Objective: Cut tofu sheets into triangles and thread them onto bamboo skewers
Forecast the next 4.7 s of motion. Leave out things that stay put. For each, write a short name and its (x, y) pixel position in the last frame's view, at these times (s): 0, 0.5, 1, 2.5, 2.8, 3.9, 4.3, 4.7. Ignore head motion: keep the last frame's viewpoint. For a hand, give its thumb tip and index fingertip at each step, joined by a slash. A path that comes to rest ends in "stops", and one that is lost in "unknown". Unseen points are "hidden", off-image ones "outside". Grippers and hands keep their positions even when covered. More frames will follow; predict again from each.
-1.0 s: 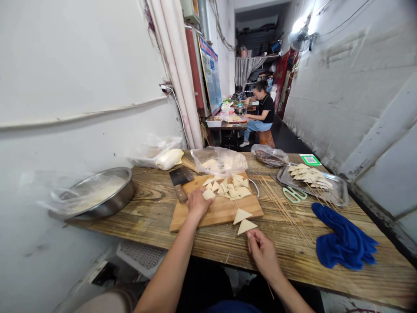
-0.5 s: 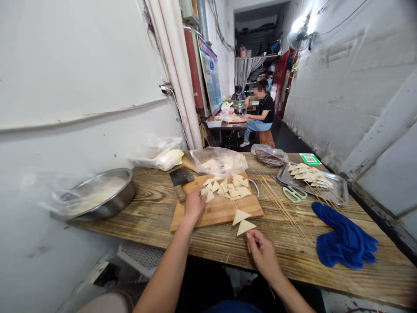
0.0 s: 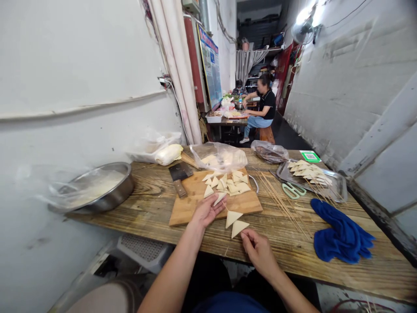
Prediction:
bamboo skewer with tofu triangles: (238, 226) (238, 225) (238, 225) (237, 218) (231, 214) (309, 172) stops
left hand: (218, 195)/(219, 195) (220, 197)/(220, 196) (221, 198)/(222, 197) (227, 196)/(228, 192) (219, 195)/(221, 192) (211, 194)/(207, 187) (211, 191)/(210, 183) (209, 197)/(210, 192)
right hand: (242, 235)/(238, 239) (241, 232)/(237, 237) (241, 232)/(238, 238) (242, 226)/(238, 231) (247, 236)/(242, 238) (300, 197)/(299, 199) (293, 210)/(294, 215) (292, 215)/(289, 213)

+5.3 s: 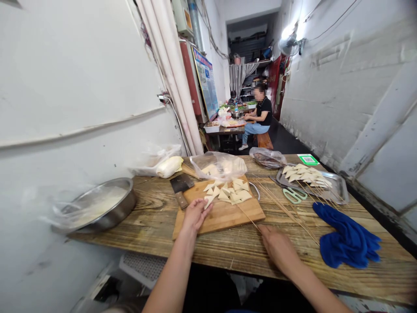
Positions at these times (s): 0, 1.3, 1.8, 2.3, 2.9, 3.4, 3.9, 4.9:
bamboo skewer: (255, 226) (248, 260) (238, 232) (237, 233) (235, 230) (236, 237) (236, 243) (230, 232)
left hand: (207, 200)/(203, 201) (211, 203)/(211, 202) (212, 202)/(212, 201) (212, 202)/(213, 201) (213, 203)/(214, 202) (212, 201)/(214, 200) (212, 204)/(214, 203) (205, 204)/(205, 202)
right hand: (268, 236)/(260, 234) (249, 224)/(246, 223) (234, 227)/(228, 224) (230, 224)/(223, 221) (228, 222)/(221, 221) (226, 221)/(221, 221) (225, 223)/(220, 222) (229, 231)/(227, 239)

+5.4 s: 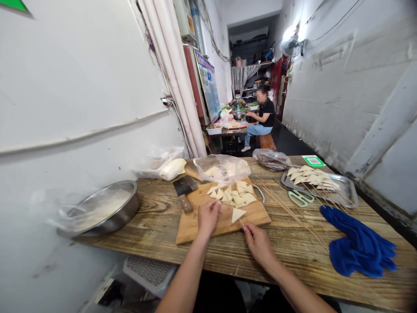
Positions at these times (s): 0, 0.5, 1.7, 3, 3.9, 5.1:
bamboo skewer: (242, 224) (244, 223) (237, 229) (237, 229) (237, 231) (238, 225)
tofu triangle: (237, 214) (239, 214) (233, 223) (233, 223) (232, 225) (234, 218)
tofu triangle: (214, 195) (221, 190) (211, 197) (215, 200) (215, 203) (226, 207)
left hand: (221, 203)/(223, 203) (223, 195)/(222, 193) (209, 198)/(210, 196) (213, 200)/(214, 198) (212, 200)/(214, 199) (224, 204)/(225, 203)
right hand: (245, 227)/(239, 229) (246, 227)/(240, 231) (242, 235)/(235, 237) (242, 235)/(235, 236) (241, 236)/(235, 240) (241, 232)/(235, 232)

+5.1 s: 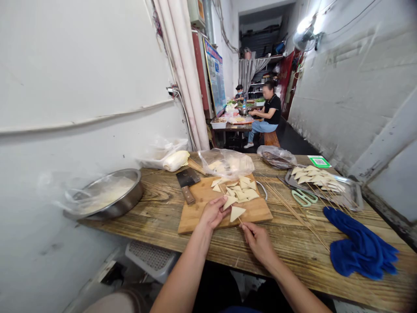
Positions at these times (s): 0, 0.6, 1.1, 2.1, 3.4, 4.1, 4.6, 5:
bamboo skewer: (240, 220) (249, 216) (245, 217) (238, 223) (237, 222) (237, 223) (237, 222) (233, 219)
tofu triangle: (237, 212) (246, 208) (242, 211) (234, 218) (233, 218) (234, 217) (233, 217) (230, 213)
tofu triangle: (229, 201) (239, 197) (236, 201) (226, 209) (225, 209) (226, 208) (225, 207) (223, 204)
left hand: (227, 198)/(228, 197) (222, 191)/(222, 189) (216, 195)/(214, 192) (210, 192)/(211, 190) (213, 194)/(214, 192) (214, 192)/(217, 192) stops
right hand: (244, 226)/(237, 227) (251, 221)/(245, 223) (249, 223)/(243, 225) (243, 230)/(236, 230) (243, 229)/(237, 234) (242, 229)/(236, 232) (241, 228)/(236, 231) (238, 225)/(233, 229)

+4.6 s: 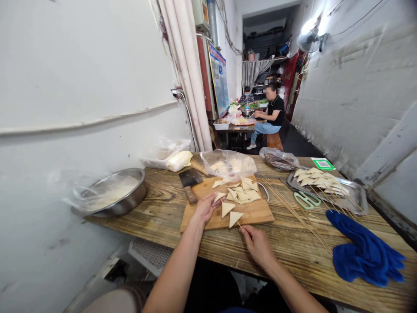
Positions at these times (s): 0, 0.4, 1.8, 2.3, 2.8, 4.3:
bamboo skewer: (238, 223) (234, 219) (325, 182) (261, 220) (249, 226) (250, 226)
tofu triangle: (235, 217) (231, 214) (330, 182) (257, 211) (246, 218) (248, 214)
tofu triangle: (227, 208) (224, 204) (320, 177) (248, 199) (238, 205) (239, 200)
tofu triangle: (220, 196) (219, 196) (312, 173) hidden hidden hidden
right hand: (242, 229)/(237, 232) (239, 226)/(234, 230) (328, 188)/(327, 192) (268, 230)/(260, 227) (254, 238)/(246, 235) (254, 236)/(246, 235)

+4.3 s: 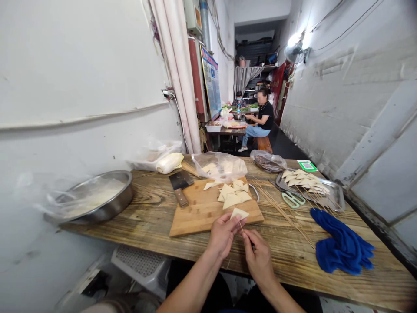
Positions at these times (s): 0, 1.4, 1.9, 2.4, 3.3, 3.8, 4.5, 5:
bamboo skewer: (241, 225) (306, 183) stops
tofu triangle: (239, 214) (310, 180) hidden hidden hidden hidden hidden hidden
tofu triangle: (230, 201) (301, 176) hidden hidden hidden hidden hidden hidden
bamboo skewer: hidden hidden (286, 214) (285, 224) (237, 229) (255, 217) (229, 221) (228, 221)
tofu triangle: (208, 185) (208, 185) (208, 185) (212, 185) (213, 196) stops
right hand: (245, 236)/(237, 235) (307, 191)/(307, 193) (293, 217)/(292, 222) (278, 222)/(274, 219) (245, 240)/(238, 231) (261, 224)/(255, 218) (229, 221)/(222, 217) (226, 219)/(219, 215)

